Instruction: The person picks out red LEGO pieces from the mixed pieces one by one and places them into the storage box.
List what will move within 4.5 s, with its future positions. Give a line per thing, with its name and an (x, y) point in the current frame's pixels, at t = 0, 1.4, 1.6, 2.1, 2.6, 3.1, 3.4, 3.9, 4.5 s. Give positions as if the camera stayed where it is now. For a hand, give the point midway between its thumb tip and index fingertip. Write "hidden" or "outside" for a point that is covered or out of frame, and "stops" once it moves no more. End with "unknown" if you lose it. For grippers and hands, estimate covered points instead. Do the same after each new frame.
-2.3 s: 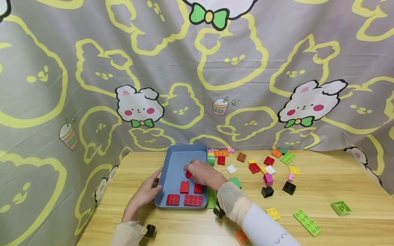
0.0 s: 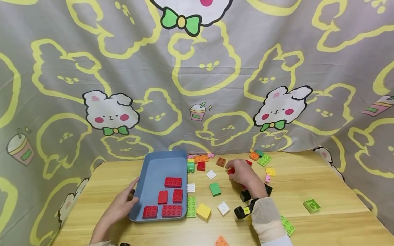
small red square brick: (231, 171) (206, 169) (198, 174) (172, 179) (154, 185) (147, 193) stops
right hand: (228, 174) (201, 173) (194, 177) (168, 183) (150, 188) (147, 196) (144, 198) (149, 190) (185, 164)

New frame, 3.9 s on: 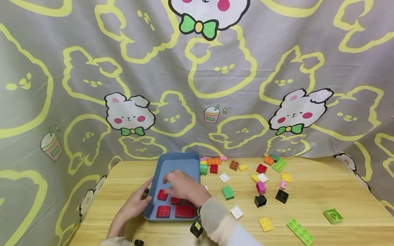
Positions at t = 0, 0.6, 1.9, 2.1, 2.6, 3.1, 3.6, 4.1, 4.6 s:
small red square brick: (214, 169) hidden (214, 167) (214, 167) (199, 168) (179, 176) (168, 178) (164, 181) (165, 183)
right hand: (163, 189) (198, 166) (213, 170) (212, 170) (197, 171) (176, 178) (166, 180) (163, 184) (163, 184)

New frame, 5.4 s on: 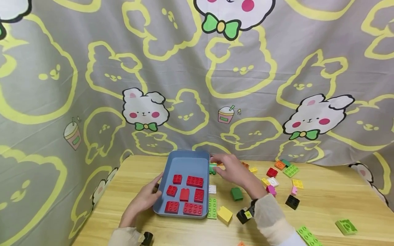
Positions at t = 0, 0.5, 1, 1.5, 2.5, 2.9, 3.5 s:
small red square brick: (272, 173) (272, 173) (272, 173) (271, 171) (256, 162) (237, 163) hidden
right hand: (212, 167) (247, 168) (266, 167) (270, 173) (253, 165) (233, 166) unknown

